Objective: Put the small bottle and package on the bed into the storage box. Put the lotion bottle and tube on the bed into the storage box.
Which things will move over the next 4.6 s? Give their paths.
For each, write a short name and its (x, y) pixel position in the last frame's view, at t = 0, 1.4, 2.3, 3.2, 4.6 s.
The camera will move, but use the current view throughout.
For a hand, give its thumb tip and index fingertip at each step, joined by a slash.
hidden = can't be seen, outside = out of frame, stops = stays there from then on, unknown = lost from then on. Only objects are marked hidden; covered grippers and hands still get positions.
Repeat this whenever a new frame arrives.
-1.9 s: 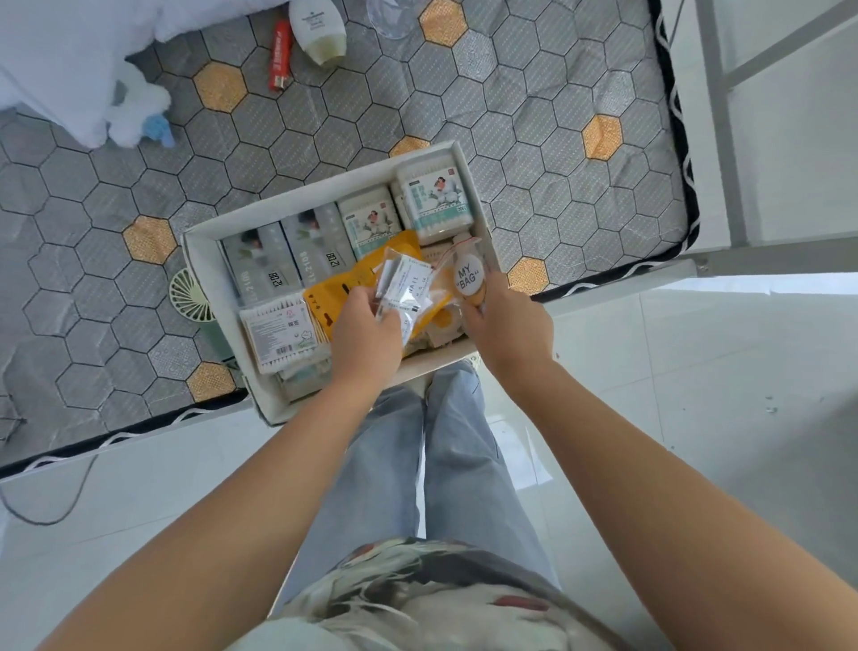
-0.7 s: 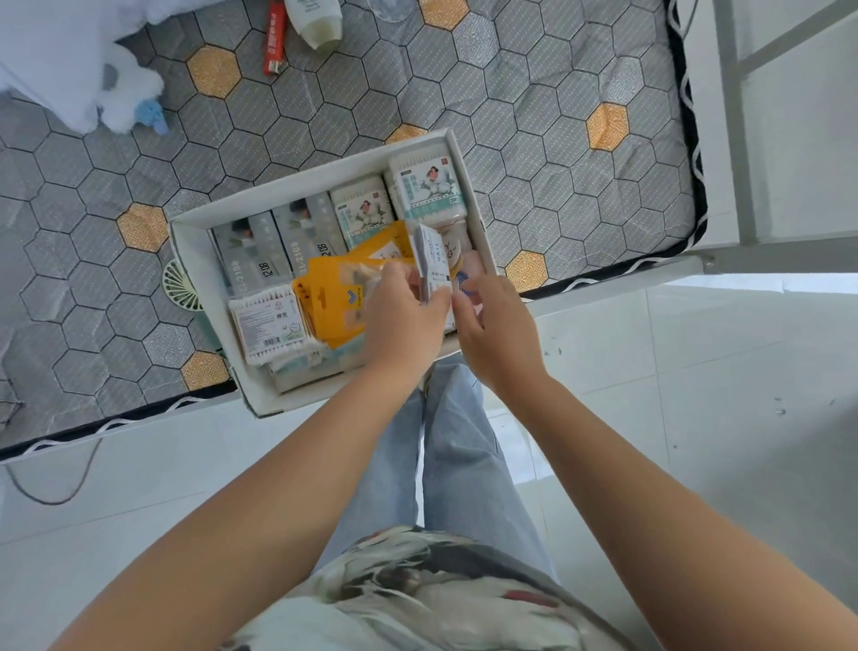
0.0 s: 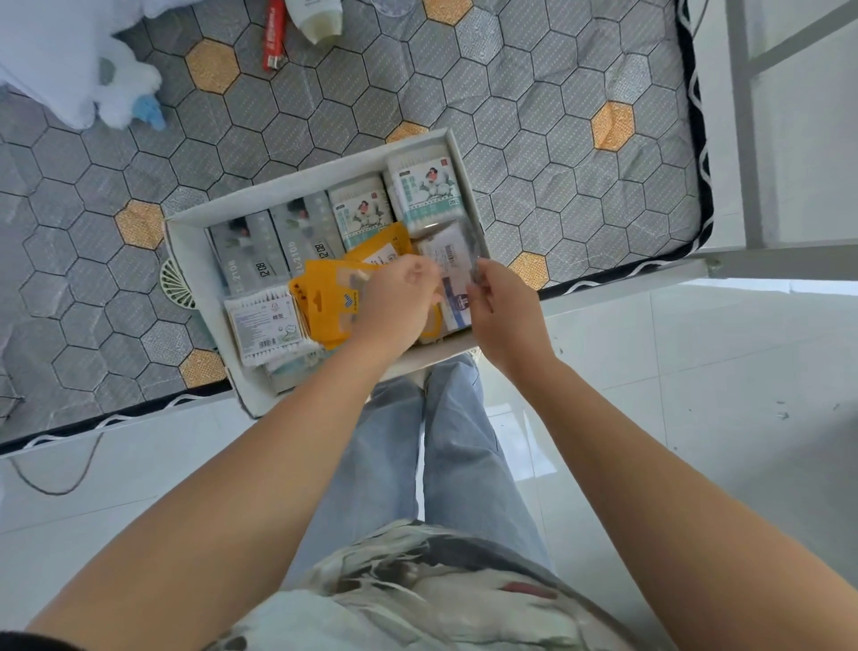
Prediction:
yellow package with clear window: (351, 301) (379, 303) (380, 321) (365, 330) (365, 330)
red tube: (273, 34) (273, 34) (273, 34) (273, 34) (293, 57)
left hand: (434, 263)/(442, 269) (383, 311)/(357, 244) (383, 329)/(353, 266) (268, 100)/(274, 88) (292, 73)/(287, 66)
right hand: (473, 280)/(467, 277) (399, 301)/(378, 239) (392, 300)/(393, 270) (312, 128)/(308, 125) (313, 42)/(307, 16)

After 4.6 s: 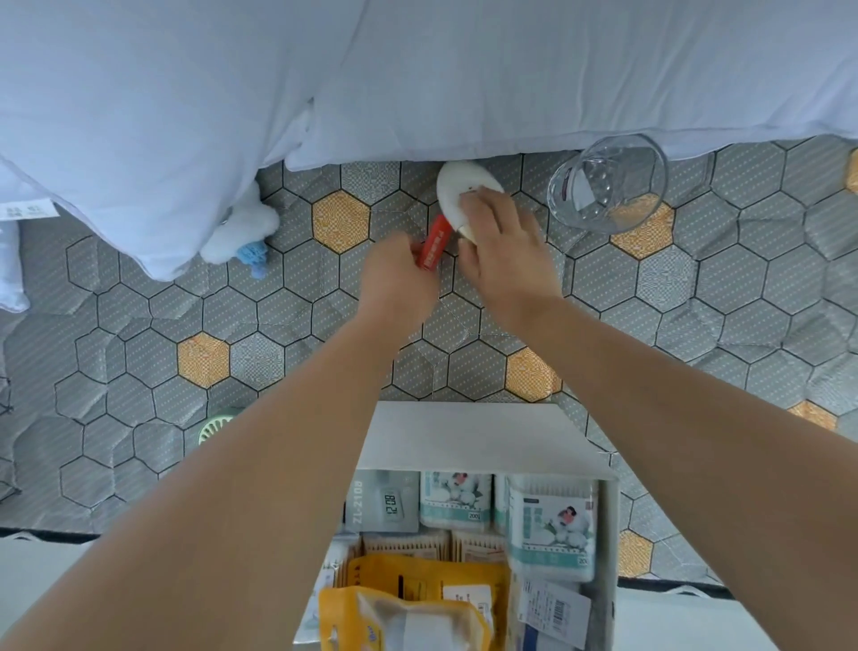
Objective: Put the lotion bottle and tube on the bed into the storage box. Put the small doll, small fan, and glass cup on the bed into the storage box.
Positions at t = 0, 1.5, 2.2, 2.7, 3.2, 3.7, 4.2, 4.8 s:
red tube: (434, 242) (349, 493) (326, 435) (328, 434) (284, 454) (310, 455) stops
white lotion bottle: (468, 195) (423, 494) (407, 475) (408, 469) (391, 476) (433, 491) stops
small white and blue plush doll: (241, 230) (241, 230) (241, 230) (241, 230) (241, 230) (241, 230) (260, 246) (242, 380)
left hand: (427, 261)/(423, 247) (331, 531)/(325, 503) (339, 532)/(334, 450) (351, 530)/(346, 450) (328, 506)/(349, 450) (235, 314)/(233, 332) (276, 250)/(282, 249) (221, 377)/(255, 405)
right hand: (465, 240)/(467, 202) (451, 481)/(443, 485) (425, 515)/(470, 448) (416, 543)/(410, 461) (398, 577)/(393, 512) (252, 381)/(267, 352) (289, 360)/(300, 326) (263, 386)/(265, 350)

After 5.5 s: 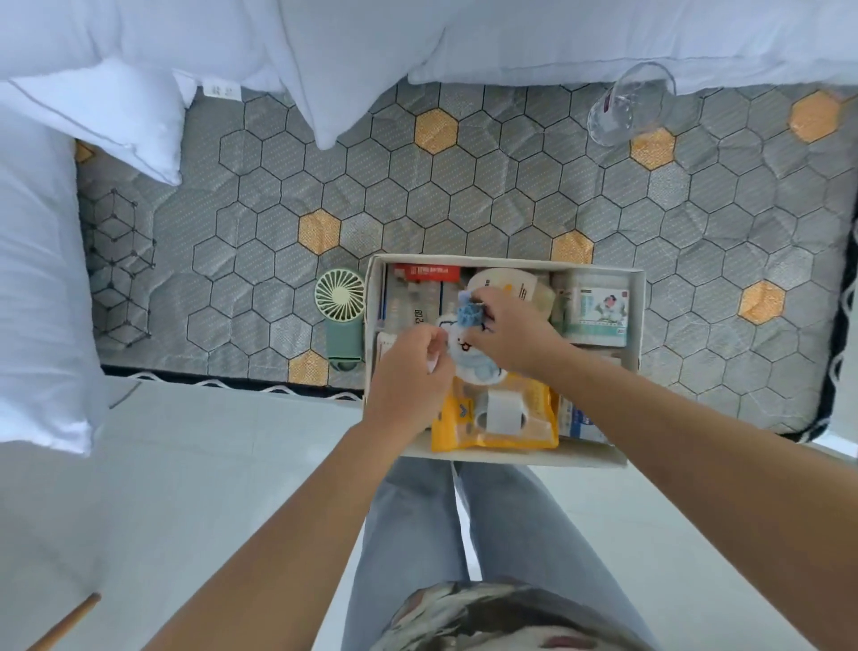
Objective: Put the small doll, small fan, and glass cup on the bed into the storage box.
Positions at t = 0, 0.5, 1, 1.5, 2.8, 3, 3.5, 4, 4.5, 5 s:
small white and blue plush doll: (473, 345) (456, 335) (489, 334) stops
small green handheld fan: (342, 314) (342, 314) (347, 306) (353, 296) (395, 312) stops
clear glass cup: (630, 105) (630, 105) (630, 105) (630, 105) (630, 105) (630, 105) (632, 105) (628, 153) (548, 336) (535, 350)
left hand: (447, 343)/(452, 336) (344, 321)/(337, 304) (370, 332)/(317, 322) (381, 341)/(342, 325) (522, 230)/(521, 198) (586, 191)/(577, 174) (577, 170)/(566, 149) (672, 185)/(633, 128) (586, 365)/(527, 299) (539, 369)/(502, 333)
right hand: (467, 327)/(464, 307) (456, 320)/(448, 301) (420, 323)/(415, 311) (386, 311)/(396, 288) (559, 210)/(560, 190) (612, 171)/(612, 148) (652, 132)/(630, 117) (648, 167)/(651, 142) (548, 326)/(585, 302) (526, 333)/(582, 312)

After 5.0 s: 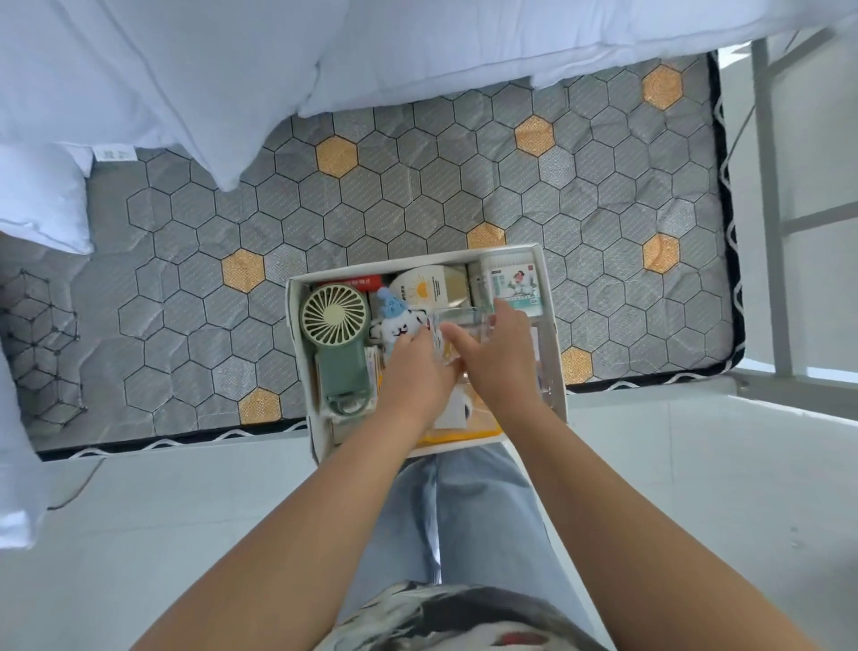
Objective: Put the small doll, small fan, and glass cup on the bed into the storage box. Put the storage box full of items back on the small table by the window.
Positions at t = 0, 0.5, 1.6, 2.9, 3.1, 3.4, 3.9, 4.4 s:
white cardboard storage box: (426, 356) (426, 356) (425, 352) (658, 614) outside outside outside outside
clear packet with white and blue label: (520, 364) (520, 364) (512, 368) outside outside outside outside outside
yellow package with clear window: (456, 416) (456, 416) (439, 408) (592, 638) outside outside outside outside
red tube: (357, 283) (357, 283) (360, 283) (639, 443) (792, 613) outside outside outside
white lotion bottle: (428, 287) (428, 287) (427, 288) (709, 529) outside outside outside outside
small white and blue plush doll: (405, 328) (405, 328) (403, 334) (650, 570) outside outside outside outside
small green handheld fan: (339, 342) (339, 342) (340, 338) (564, 469) (700, 609) outside outside outside
clear glass cup: (463, 336) (457, 335) (467, 337) (689, 603) outside outside outside outside
left hand: (465, 351)/(429, 327) (330, 375)/(296, 329) (310, 365)/(311, 358) (513, 486)/(509, 492) (651, 617)/(642, 616) outside outside outside
right hand: (444, 320)/(494, 291) (445, 352)/(449, 326) (541, 335)/(558, 285) outside outside outside outside outside

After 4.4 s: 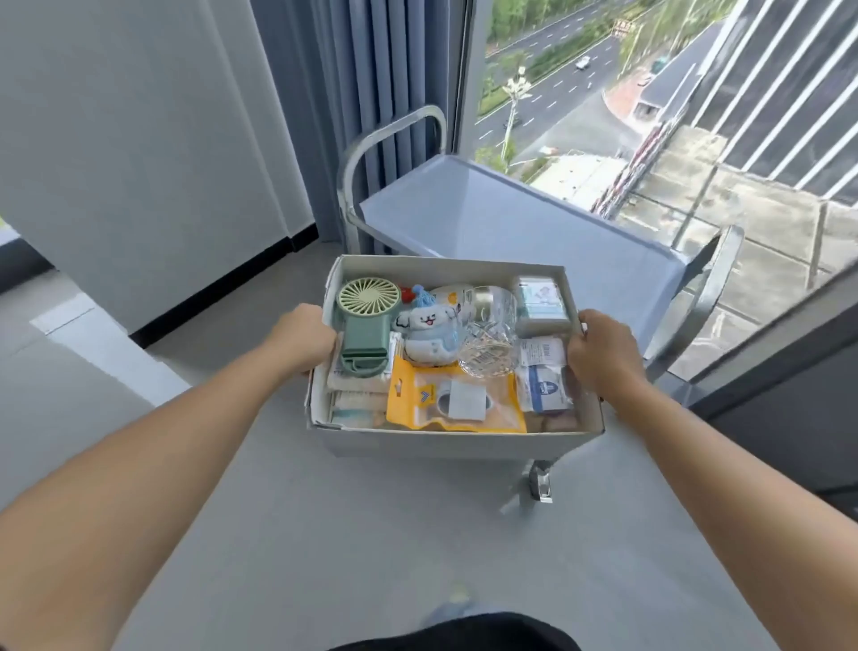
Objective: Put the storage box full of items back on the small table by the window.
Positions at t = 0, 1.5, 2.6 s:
white cardboard storage box: (456, 353) (469, 147) (459, 130)
clear packet with white and blue label: (543, 375) (505, 153) (485, 129)
yellow package with clear window: (456, 400) (462, 185) (454, 165)
red tube: (406, 294) (461, 107) (450, 90)
white lotion bottle: (452, 299) (482, 115) (464, 93)
small white and blue plush doll: (430, 329) (466, 141) (456, 121)
small green handheld fan: (367, 319) (438, 122) (433, 103)
clear glass cup: (488, 333) (492, 152) (479, 130)
left hand: (323, 336)/(328, 343) (420, 129)/(417, 135) (414, 110)/(415, 115)
right hand: (581, 328)/(574, 332) (541, 163)/(538, 167) (521, 148)/(526, 153)

